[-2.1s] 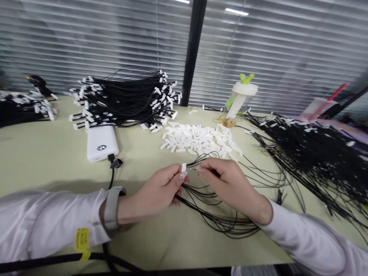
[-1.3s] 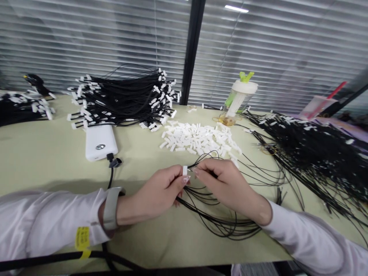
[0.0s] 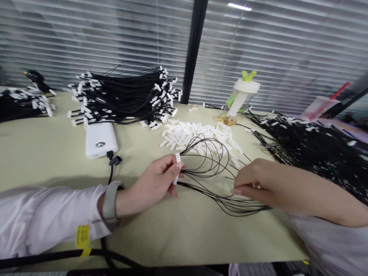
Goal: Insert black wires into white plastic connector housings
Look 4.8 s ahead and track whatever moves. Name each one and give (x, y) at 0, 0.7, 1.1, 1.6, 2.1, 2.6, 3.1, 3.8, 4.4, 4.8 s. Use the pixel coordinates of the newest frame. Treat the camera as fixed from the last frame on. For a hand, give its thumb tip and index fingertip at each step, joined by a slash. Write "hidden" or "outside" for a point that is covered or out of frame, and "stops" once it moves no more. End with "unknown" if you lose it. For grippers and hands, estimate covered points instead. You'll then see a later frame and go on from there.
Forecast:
bundle of looped black wires: (210, 175) (209, 158) (210, 159) (210, 158) (209, 157) (205, 164) (204, 164) (211, 167) (203, 183) (203, 183)
left hand: (183, 162)/(183, 171) (184, 168)/(185, 173) (185, 170)/(186, 176) (184, 167)/(183, 175) (183, 167)/(182, 176) (181, 163)/(182, 170) (179, 161)/(180, 168) (178, 161)/(181, 170) (183, 164)/(183, 176) (183, 165)/(183, 177)
right hand: (237, 191)/(253, 200) (193, 182)/(196, 195) (194, 186)/(193, 193) (197, 183)/(197, 189) (197, 181)/(197, 188) (215, 178)/(225, 189) (214, 173)/(222, 185) (287, 119)/(287, 101) (203, 169)/(194, 165) (202, 167)/(197, 171)

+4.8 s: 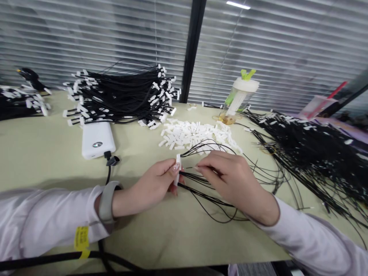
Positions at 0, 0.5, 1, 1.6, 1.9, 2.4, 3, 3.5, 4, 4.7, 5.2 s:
white plastic connector housing: (178, 161) (179, 161) (179, 162) (180, 162) (180, 162) (180, 162) (178, 160) (171, 155) (177, 158) stops
bundle of looped black wires: (202, 184) (202, 184) (201, 185) (201, 186) (201, 186) (201, 186) (205, 182) (203, 162) (200, 154) (204, 156) (206, 158)
left hand: (182, 166)/(182, 178) (181, 165)/(181, 179) (182, 166)/(180, 181) (183, 166)/(180, 180) (183, 166)/(179, 181) (184, 167)/(180, 181) (181, 164)/(180, 176) (175, 159)/(177, 168) (181, 163)/(179, 176) (180, 165)/(179, 176) (181, 166)/(180, 178)
right hand: (201, 168)/(196, 171) (201, 170)/(195, 172) (203, 172)/(197, 174) (203, 174)/(197, 177) (203, 173)/(198, 176) (202, 174)/(198, 176) (206, 164)/(203, 159) (211, 184)/(220, 197) (195, 179)/(192, 182) (198, 182)/(193, 190) (193, 182)/(202, 198)

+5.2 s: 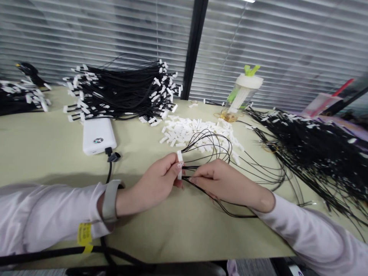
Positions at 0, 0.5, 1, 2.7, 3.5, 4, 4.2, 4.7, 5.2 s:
white plastic connector housing: (180, 157) (178, 155) (178, 155) (183, 159) (172, 152) (176, 155) (175, 155) (175, 154) (174, 152)
bundle of looped black wires: (208, 156) (207, 164) (214, 168) (204, 181) (210, 162) (205, 154) (206, 154) (205, 162) (212, 164)
left hand: (183, 163)/(181, 175) (181, 160)/(181, 169) (182, 161)/(182, 170) (186, 166)/(184, 178) (178, 156)/(178, 165) (182, 159)/(182, 168) (182, 159)/(182, 169) (179, 158)/(181, 167) (178, 156)/(179, 165)
right hand: (195, 179)/(203, 195) (223, 171)/(222, 176) (336, 103)/(328, 89) (199, 165)/(198, 165) (235, 176)/(250, 182) (200, 175)/(203, 187) (198, 175)/(196, 183) (216, 165)/(218, 172) (312, 113)/(325, 87)

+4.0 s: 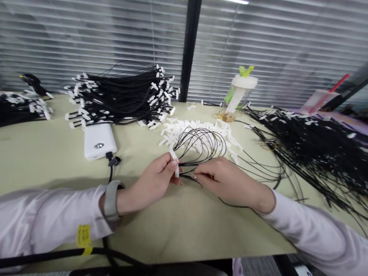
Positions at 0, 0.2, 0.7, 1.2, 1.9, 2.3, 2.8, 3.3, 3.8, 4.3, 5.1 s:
white plastic connector housing: (174, 156) (173, 157) (173, 156) (171, 154) (180, 160) (179, 160) (181, 162) (183, 164) (175, 155) stops
bundle of looped black wires: (202, 155) (203, 155) (202, 162) (208, 164) (203, 181) (203, 182) (204, 184) (205, 189) (210, 173) (198, 159) (197, 153)
left hand: (179, 160)/(179, 169) (179, 160)/(180, 170) (177, 160)/(179, 168) (176, 158)/(178, 167) (183, 165)/(183, 177) (184, 165)/(184, 176) (184, 167)/(183, 179) (186, 170)/(182, 185) (179, 161)/(180, 170) stops
right hand: (198, 175)/(201, 187) (196, 176)/(195, 184) (213, 165)/(216, 171) (298, 112)/(307, 87) (204, 166)/(199, 168) (208, 173)/(203, 174) (206, 173)/(200, 174) (206, 175)/(202, 178) (222, 150)/(227, 152) (201, 176)/(199, 184) (191, 180)/(192, 182)

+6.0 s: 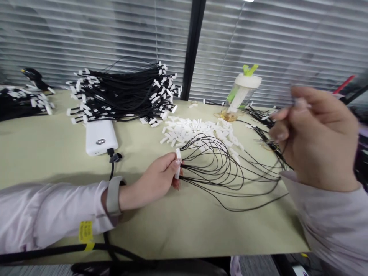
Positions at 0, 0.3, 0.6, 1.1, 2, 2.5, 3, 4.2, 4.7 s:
white plastic connector housing: (178, 155) (180, 156) (181, 157) (182, 158) (167, 147) (165, 147) (179, 154) (181, 158) (182, 160)
bundle of looped black wires: (213, 170) (208, 177) (206, 180) (203, 181) (197, 154) (198, 153) (210, 172) (205, 180) (207, 182)
left hand: (181, 160)/(182, 170) (183, 162)/(183, 172) (184, 163)/(182, 174) (184, 163)/(184, 175) (170, 150)/(173, 157) (170, 150)/(173, 157) (182, 160)/(182, 170) (184, 163)/(183, 177) (185, 165)/(182, 180)
right hand: (290, 110)/(289, 90) (212, 160)/(208, 162) (205, 163)/(201, 166) (201, 163)/(198, 168) (220, 169)/(229, 179) (240, 144)/(237, 144) (230, 156)/(219, 144) (212, 171)/(207, 172) (215, 172)/(209, 174)

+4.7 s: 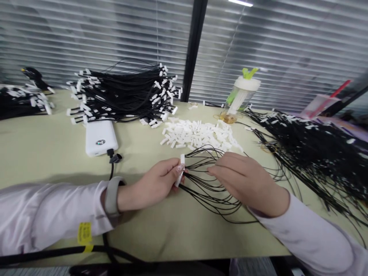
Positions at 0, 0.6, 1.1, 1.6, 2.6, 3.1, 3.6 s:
white plastic connector housing: (182, 161) (186, 164) (187, 165) (172, 150) (177, 155) (184, 160) (185, 163)
bundle of looped black wires: (207, 183) (210, 190) (208, 196) (200, 161) (206, 169) (204, 182) (203, 187)
left hand: (186, 166)/(182, 181) (188, 170)/(184, 186) (189, 171)/(184, 187) (176, 155)/(177, 164) (181, 160)/(180, 170) (186, 166)/(185, 178) (188, 170)/(189, 180)
right hand: (216, 173)/(209, 175) (216, 172)/(211, 173) (203, 179)/(202, 181) (220, 165)/(227, 169) (219, 158)/(217, 159) (201, 171)/(205, 181) (200, 172)/(198, 181)

